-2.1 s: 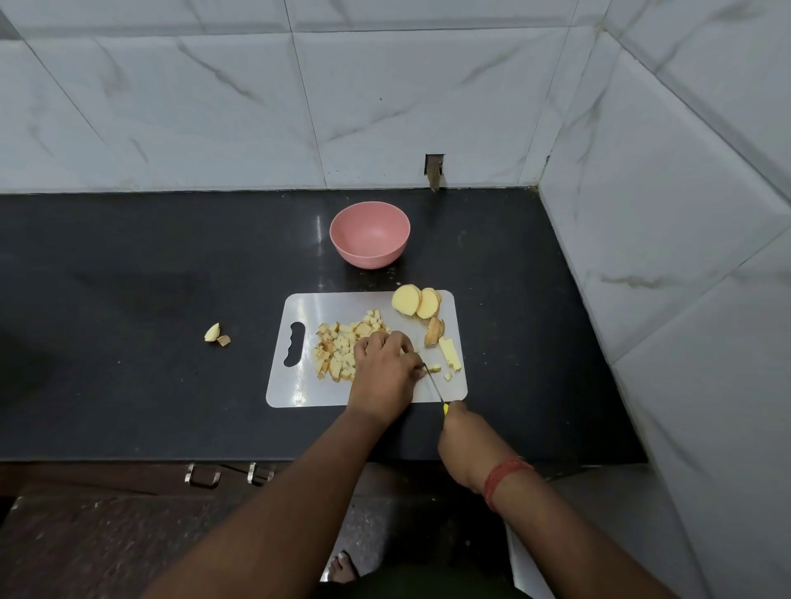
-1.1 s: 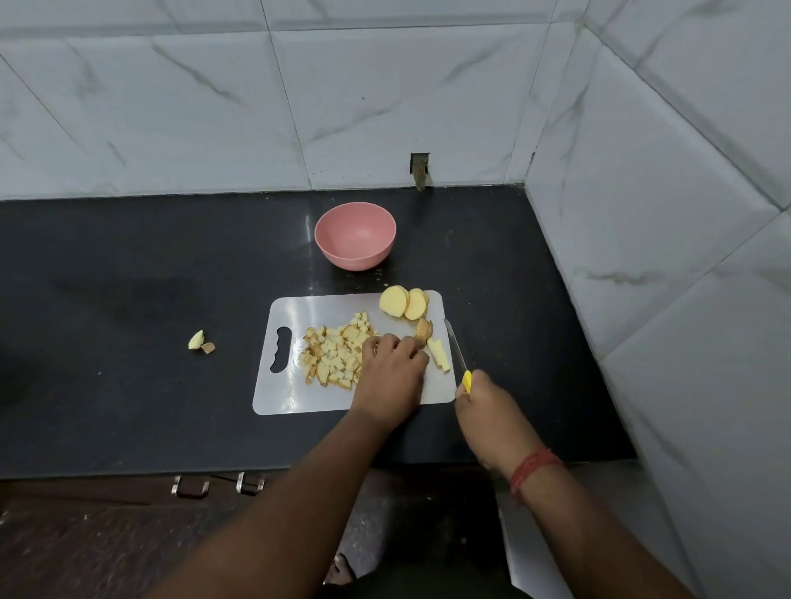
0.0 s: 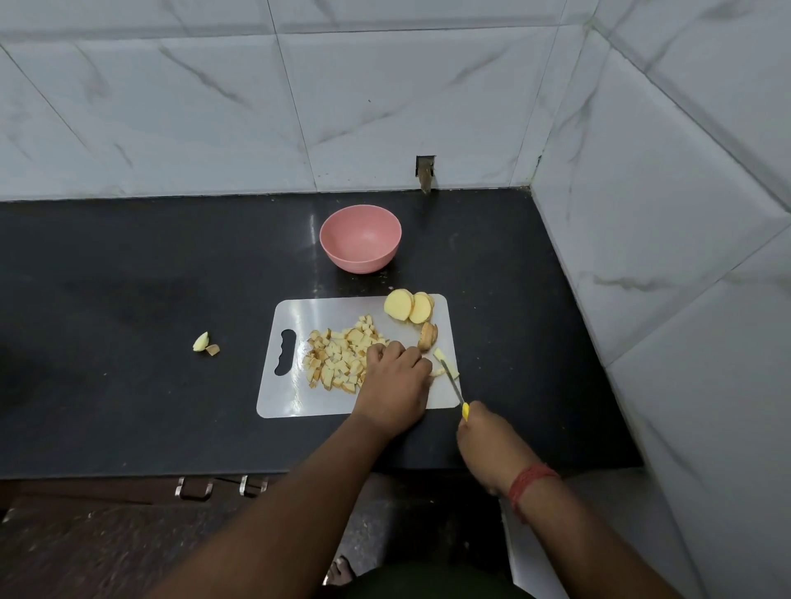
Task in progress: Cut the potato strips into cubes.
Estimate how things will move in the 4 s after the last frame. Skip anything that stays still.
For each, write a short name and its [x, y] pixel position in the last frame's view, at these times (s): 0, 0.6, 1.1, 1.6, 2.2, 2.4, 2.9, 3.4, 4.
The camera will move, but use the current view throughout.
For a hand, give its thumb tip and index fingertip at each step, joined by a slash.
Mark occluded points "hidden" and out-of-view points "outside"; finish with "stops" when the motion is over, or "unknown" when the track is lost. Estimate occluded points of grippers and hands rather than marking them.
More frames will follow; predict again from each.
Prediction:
yellow-handled knife: [459, 394] [455, 412] [446, 397] [455, 416] [439, 401] [448, 416] [434, 402] [448, 416] [468, 364]
left hand: [424, 375]/[417, 376] [425, 372]/[417, 375] [418, 374]/[411, 374] [420, 374]/[412, 373] [414, 376]/[408, 375] [415, 376]/[408, 372] [411, 379]/[402, 372] [404, 371]/[398, 364] [443, 381]/[444, 377]
right hand: [467, 417]/[467, 423] [467, 448]/[465, 439] [457, 425]/[456, 417] [468, 449]/[465, 448] [456, 440]/[456, 425] [467, 452]/[461, 448] [449, 438]/[446, 431] [459, 444]/[460, 451] [467, 390]/[471, 406]

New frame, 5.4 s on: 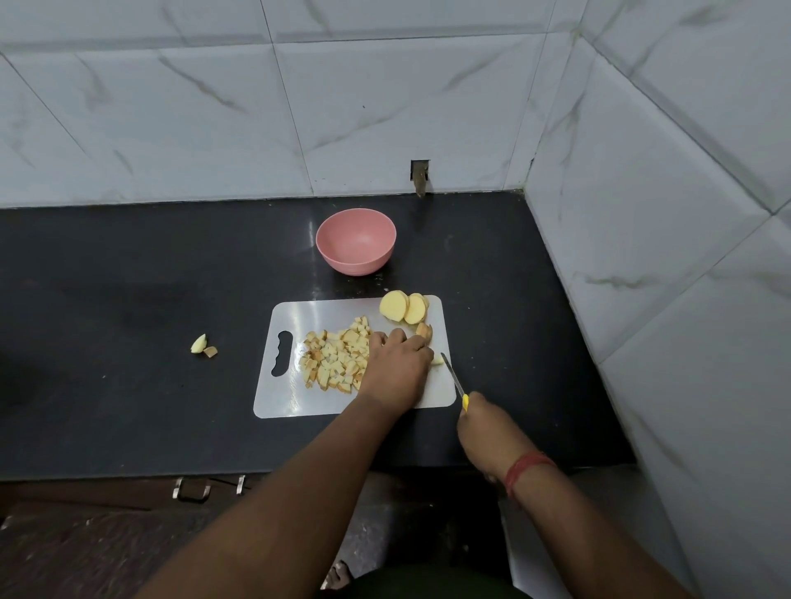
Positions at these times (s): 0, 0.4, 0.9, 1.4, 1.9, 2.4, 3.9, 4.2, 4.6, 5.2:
yellow-handled knife: [457, 385] [448, 386] [449, 387] [448, 403] [434, 387] [440, 395] [457, 344] stops
left hand: [424, 357]/[425, 355] [426, 357]/[426, 357] [423, 361]/[418, 358] [423, 360]/[417, 357] [416, 364]/[410, 360] [409, 369]/[403, 354] [441, 379]/[452, 361] [423, 377]/[435, 362] [407, 366]/[415, 354] [419, 336]/[423, 328]
right hand: [470, 411]/[469, 416] [464, 426]/[459, 413] [462, 421]/[461, 415] [463, 438]/[459, 432] [448, 423]/[445, 415] [456, 428]/[452, 426] [457, 370]/[460, 384] [457, 371]/[461, 383] [456, 371]/[458, 382] [455, 374]/[464, 388]

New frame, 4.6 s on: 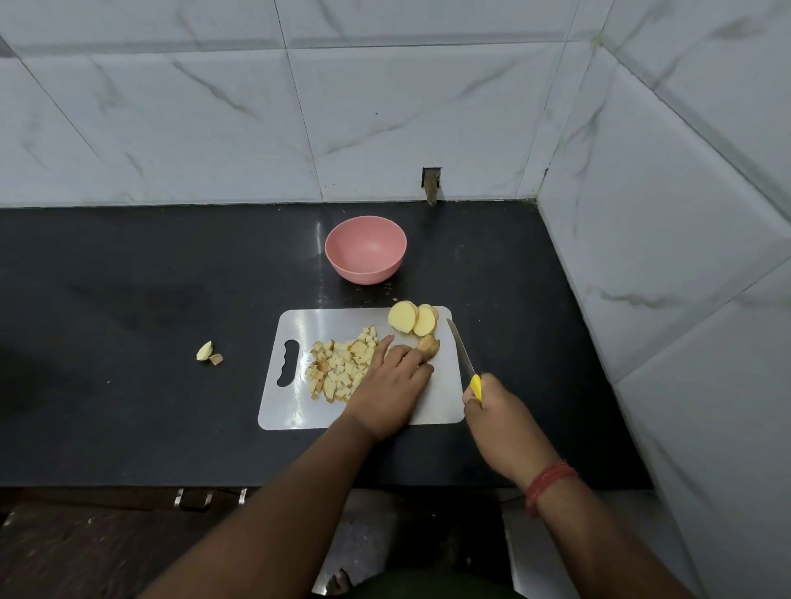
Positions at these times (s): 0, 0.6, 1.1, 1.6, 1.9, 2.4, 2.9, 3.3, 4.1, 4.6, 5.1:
yellow-handled knife: [467, 361] [466, 361] [480, 352] [476, 373] [468, 382] [461, 385] [460, 384] [461, 385] [465, 400] [480, 389] [473, 394]
brown skin-on potato piece: [428, 348] [442, 354] [454, 359] [445, 373] [447, 370] [452, 369] [452, 368] [454, 368] [453, 366] [445, 367] [449, 372]
left hand: [415, 380]/[424, 368] [429, 350]/[432, 341] [452, 354]/[453, 346] [443, 373]/[440, 360] [448, 369]/[438, 356] [447, 370]/[439, 366] [451, 368]/[453, 348] [444, 361]/[462, 355] [444, 359]/[457, 356] [442, 356]/[440, 345] [428, 382]/[440, 374]
right hand: [467, 389]/[469, 401] [467, 392]/[476, 408] [478, 381]/[478, 391] [479, 398]/[479, 411] [478, 414]/[476, 412] [476, 424]/[473, 410] [478, 425]/[476, 411] [468, 418]/[469, 408] [478, 438]/[477, 424] [490, 415]/[488, 421] [484, 424]/[482, 428]

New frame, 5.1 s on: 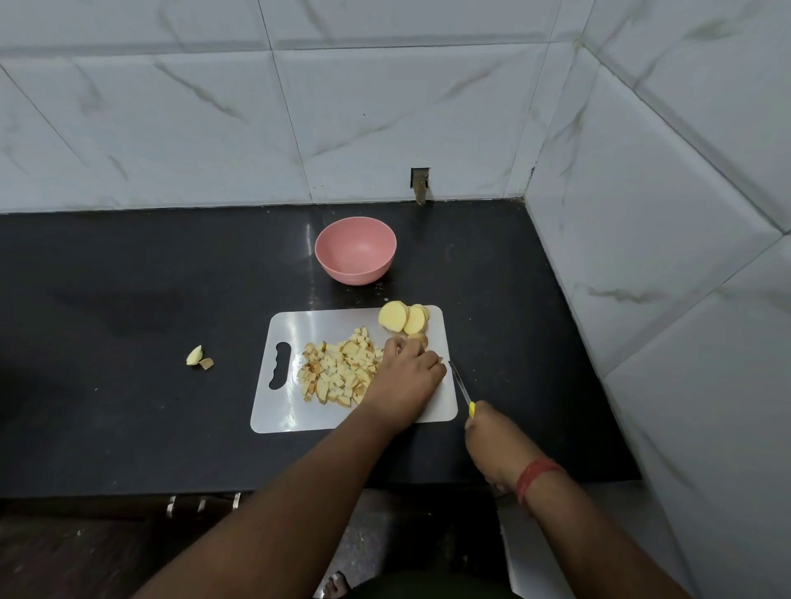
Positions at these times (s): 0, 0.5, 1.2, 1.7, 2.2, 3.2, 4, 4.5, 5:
yellow-handled knife: [465, 392] [466, 391] [458, 411] [451, 396] [455, 412] [465, 397] [478, 369] [464, 387] [455, 383]
left hand: [420, 381]/[432, 372] [426, 372]/[433, 365] [435, 364]/[437, 364] [431, 366]/[429, 359] [431, 366]/[430, 359] [417, 368]/[418, 352] [434, 361]/[442, 343] [423, 355]/[437, 350] [426, 355]/[437, 343]
right hand: [476, 420]/[475, 425] [479, 418]/[476, 423] [469, 449]/[468, 436] [468, 434]/[465, 422] [460, 464]/[470, 492] [475, 428]/[472, 432] [479, 397]/[479, 410] [475, 415]/[475, 423] [467, 412]/[465, 415]

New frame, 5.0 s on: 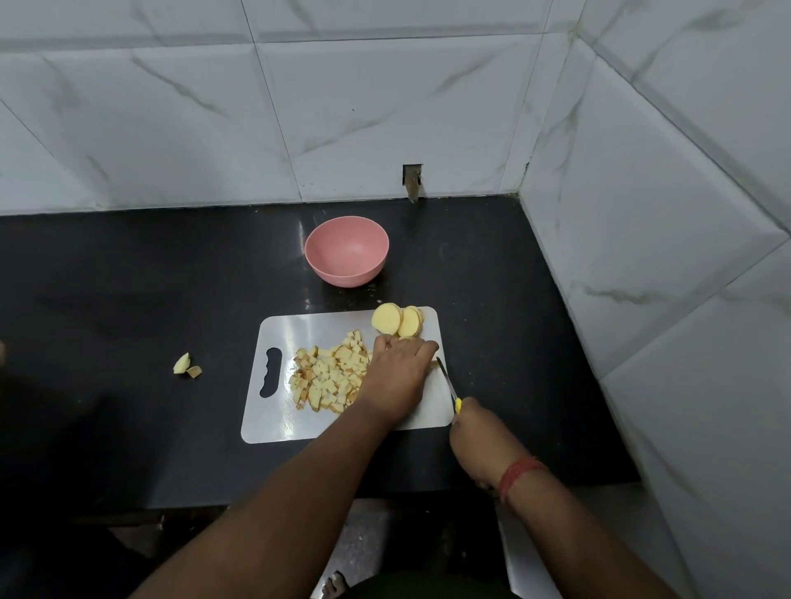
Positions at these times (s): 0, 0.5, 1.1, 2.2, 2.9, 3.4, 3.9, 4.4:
left hand: [421, 359]/[432, 347] [422, 359]/[435, 345] [424, 358]/[436, 343] [421, 362]/[429, 348] [423, 360]/[429, 346] [421, 360]/[418, 357] [420, 359]/[416, 354] [412, 366]/[413, 350]

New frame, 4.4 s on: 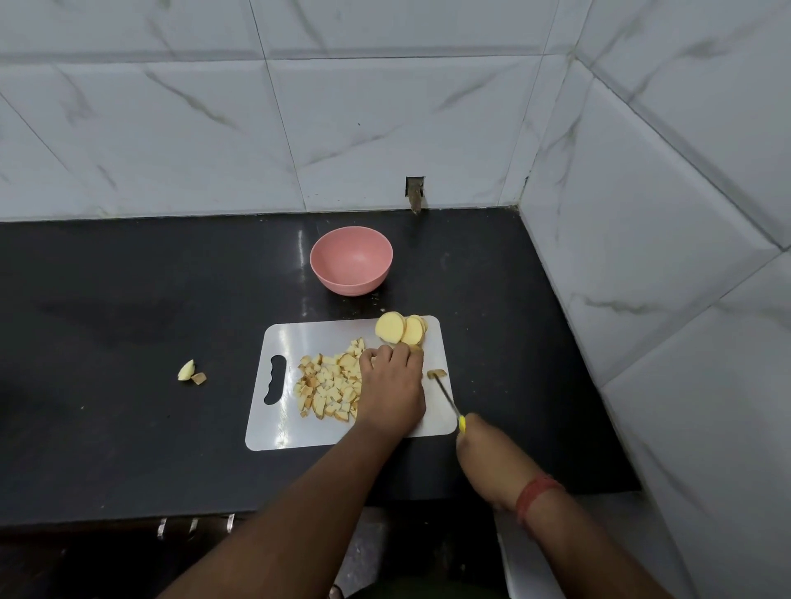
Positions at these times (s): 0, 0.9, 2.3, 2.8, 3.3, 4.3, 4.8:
yellow-handled knife: [452, 405] [459, 371] [446, 367] [450, 373] [466, 382] [475, 374] [448, 391]
thick potato slice: hidden hidden [392, 328] [399, 343] [449, 388] [433, 389] [432, 382]
left hand: [416, 374]/[417, 359] [410, 379]/[412, 357] [396, 343]/[399, 342] [401, 348]/[397, 323] [447, 403]/[428, 379] [445, 403]/[430, 363] [438, 392]/[421, 366]
right hand: [466, 434]/[466, 443] [461, 399]/[463, 410] [450, 401]/[450, 401] [452, 406]/[452, 416] [463, 412]/[464, 426] [469, 404]/[468, 414] [458, 421]/[459, 417]

